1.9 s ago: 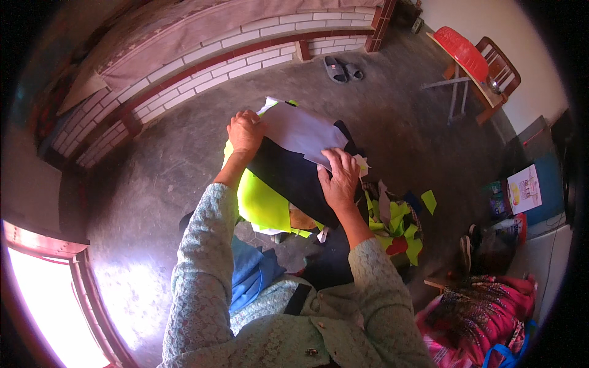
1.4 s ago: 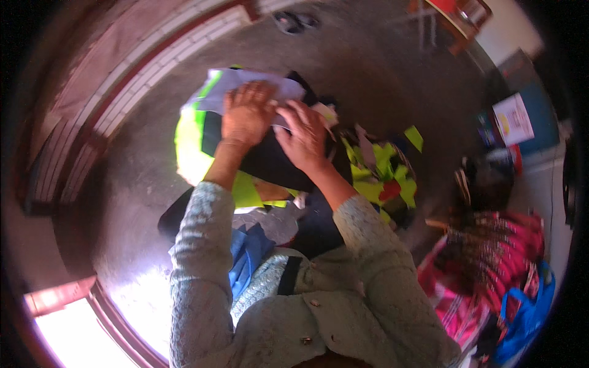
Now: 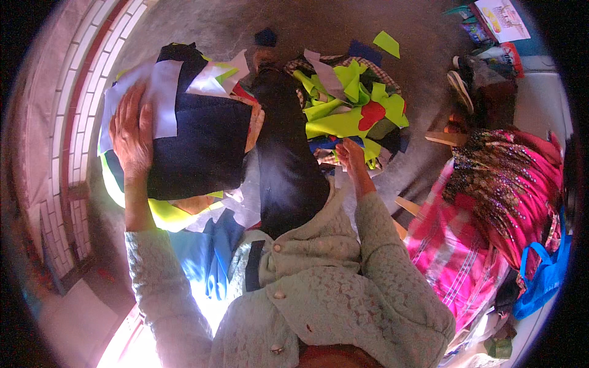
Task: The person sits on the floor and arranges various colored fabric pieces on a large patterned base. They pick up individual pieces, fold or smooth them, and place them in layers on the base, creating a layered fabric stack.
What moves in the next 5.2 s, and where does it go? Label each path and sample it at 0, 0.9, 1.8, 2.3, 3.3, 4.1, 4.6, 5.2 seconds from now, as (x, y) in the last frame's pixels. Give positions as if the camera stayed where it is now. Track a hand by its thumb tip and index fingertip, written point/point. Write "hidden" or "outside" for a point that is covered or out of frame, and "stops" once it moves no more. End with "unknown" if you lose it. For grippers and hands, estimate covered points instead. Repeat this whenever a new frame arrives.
squarish neon green fabric piece: (333, 122) (333, 122) (342, 126) (333, 115) (339, 155) (235, 225) (226, 249) (185, 241)
wide neon green fabric piece: hidden hidden hidden hidden (365, 146) (274, 224) (258, 249) (272, 229)
left hand: (149, 105)/(141, 85) (146, 109)/(139, 92) (151, 110)/(142, 96) (155, 108)/(145, 91) (179, 195)/(181, 153) (221, 237)/(233, 216) (206, 241)/(225, 222) (176, 252)/(195, 221)
right hand: (345, 141)/(342, 140) (338, 133)/(337, 137) (321, 128)/(319, 119) (332, 129)/(336, 129) (400, 109)/(371, 92) (278, 175)/(251, 180) (237, 234)/(226, 202) (274, 196)/(269, 176)

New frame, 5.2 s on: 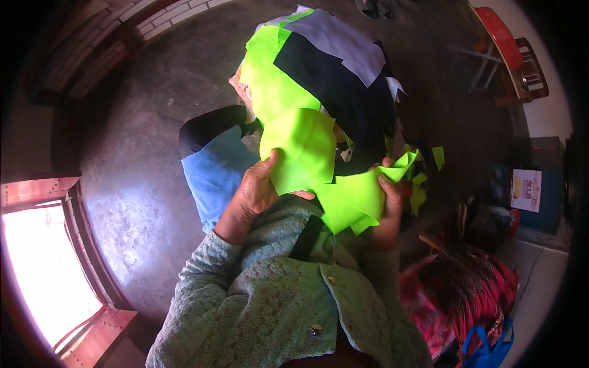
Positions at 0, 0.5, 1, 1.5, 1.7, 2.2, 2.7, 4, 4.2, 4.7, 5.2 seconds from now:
squarish neon green fabric piece: (299, 149) (329, 130) (286, 69) (285, 76) (284, 65) stops
wide neon green fabric piece: (350, 201) (358, 193) (356, 192) (356, 190) (354, 187) (350, 191) (357, 186) (377, 99) (348, 96) (352, 102) (352, 102)
left hand: (273, 151)/(302, 147) (318, 132)/(338, 134) (272, 74)/(268, 58) (255, 91)/(236, 70) (291, 129)/(289, 112) (346, 183)/(344, 171) (348, 185)/(346, 187) (333, 93)/(330, 96) (308, 108)/(302, 104) (306, 99)/(299, 84) (339, 72)/(338, 62)
right hand: (379, 178)/(384, 164) (377, 175)/(375, 165) (375, 175)/(372, 165) (374, 173)/(371, 163) (373, 173)/(371, 163) (361, 175)/(361, 164) (370, 179)/(366, 166) stops

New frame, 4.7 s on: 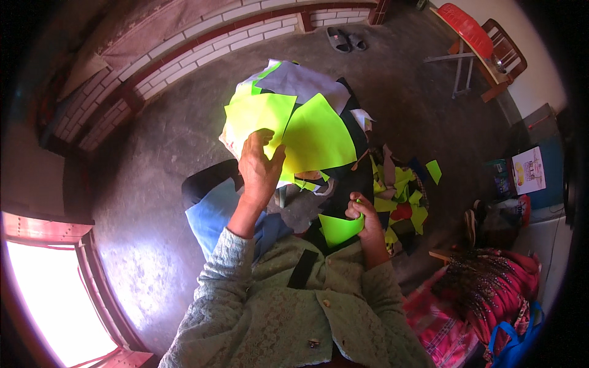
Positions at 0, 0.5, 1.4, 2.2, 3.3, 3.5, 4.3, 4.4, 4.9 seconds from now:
triangular neon green fabric piece: (340, 229) (339, 229) (349, 219) (344, 207) (337, 111) (344, 113) stops
left hand: (280, 147)/(271, 135) (308, 116)/(305, 107) (334, 215)/(337, 191) (336, 205)/(335, 199) (316, 103)/(312, 85) (327, 104)/(330, 86) (335, 123)/(341, 104) stops
right hand: (356, 204)/(353, 196) (356, 205)/(352, 196) (374, 198)/(368, 189) (390, 200)/(394, 195) (356, 210)/(359, 204) (354, 210)/(357, 202) (373, 230)/(370, 228) (372, 237)/(369, 236) (388, 248)/(392, 249)

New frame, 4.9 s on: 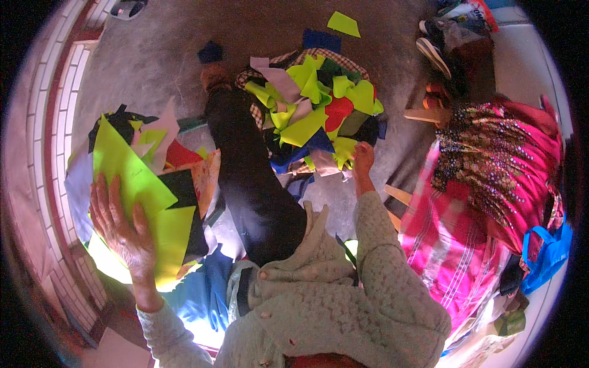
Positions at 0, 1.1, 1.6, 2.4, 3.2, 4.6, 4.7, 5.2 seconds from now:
pointed neon green fabric piece: hidden hidden hidden (344, 80) (344, 80) (334, 97) (338, 95) (394, 74)
bunch of neon, teal and blue fabric scraps: hidden hidden hidden hidden hidden (345, 82) (349, 81) (361, 62)
bunch of red and olive fabric scraps: (343, 117) (336, 116) (367, 97) (308, 129) stops
right hand: (357, 146)/(363, 142) (346, 114)/(358, 112) (365, 112)/(377, 105) (320, 168)/(321, 158) (328, 92)/(357, 85) (351, 96)/(356, 91) (359, 95)/(365, 90) (425, 79)/(422, 69)

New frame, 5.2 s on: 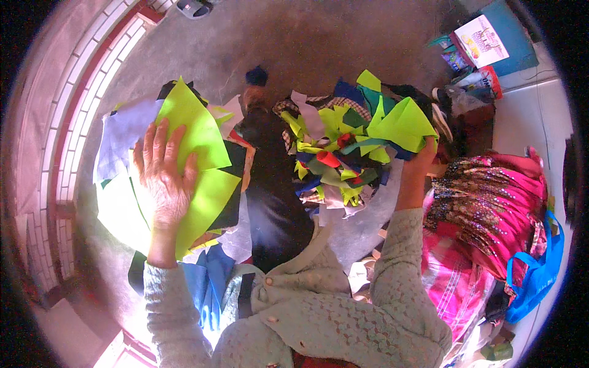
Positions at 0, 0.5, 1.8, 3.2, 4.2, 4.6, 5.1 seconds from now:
pointed neon green fabric piece: (405, 124) (472, 118) (304, 242) (216, 264) (125, 161) (126, 168) (119, 167)
bunch of neon, teal and blue fabric scraps: (382, 112) (441, 94) (326, 236) (303, 229) (297, 231) (301, 225) (315, 197)
left hand: (190, 154)/(178, 127) (192, 148)/(179, 124) (290, 264)/(282, 230) (200, 260)/(210, 236) (104, 171)/(97, 161) (122, 173)/(109, 164) (132, 167)/(122, 158)
right hand: (427, 130)/(426, 123) (484, 122)/(489, 106) (318, 200)/(314, 193) (303, 202)/(307, 193) (301, 207)/(306, 198) (303, 200)/(306, 189) (309, 175)/(312, 162)

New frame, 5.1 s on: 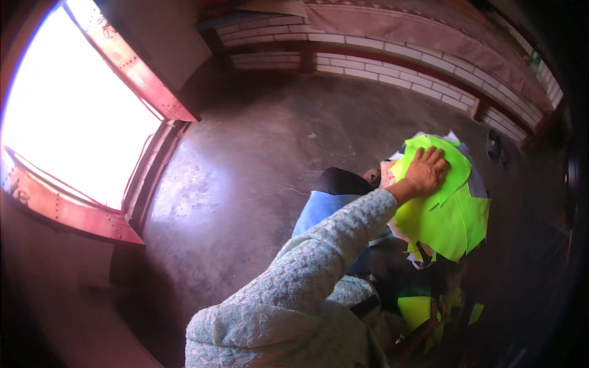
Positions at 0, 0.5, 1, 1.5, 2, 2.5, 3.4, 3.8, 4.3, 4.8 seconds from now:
left hand: (443, 175)/(445, 164) (446, 179)/(450, 169) (436, 167)/(442, 153) (424, 283)/(429, 280) (407, 298)/(419, 291) (403, 310)/(424, 289) (414, 287)/(419, 279) (419, 311)/(426, 298) (415, 302)/(423, 297) (421, 280)/(419, 278)
right hand: (433, 301)/(441, 299) (434, 279)/(442, 277) (429, 303)/(434, 301) (429, 303)/(432, 302) (430, 302)/(431, 304) (431, 303)/(431, 304) (432, 303)/(432, 304) (432, 303)/(433, 303) (437, 303)/(434, 303) (431, 308)/(433, 305)

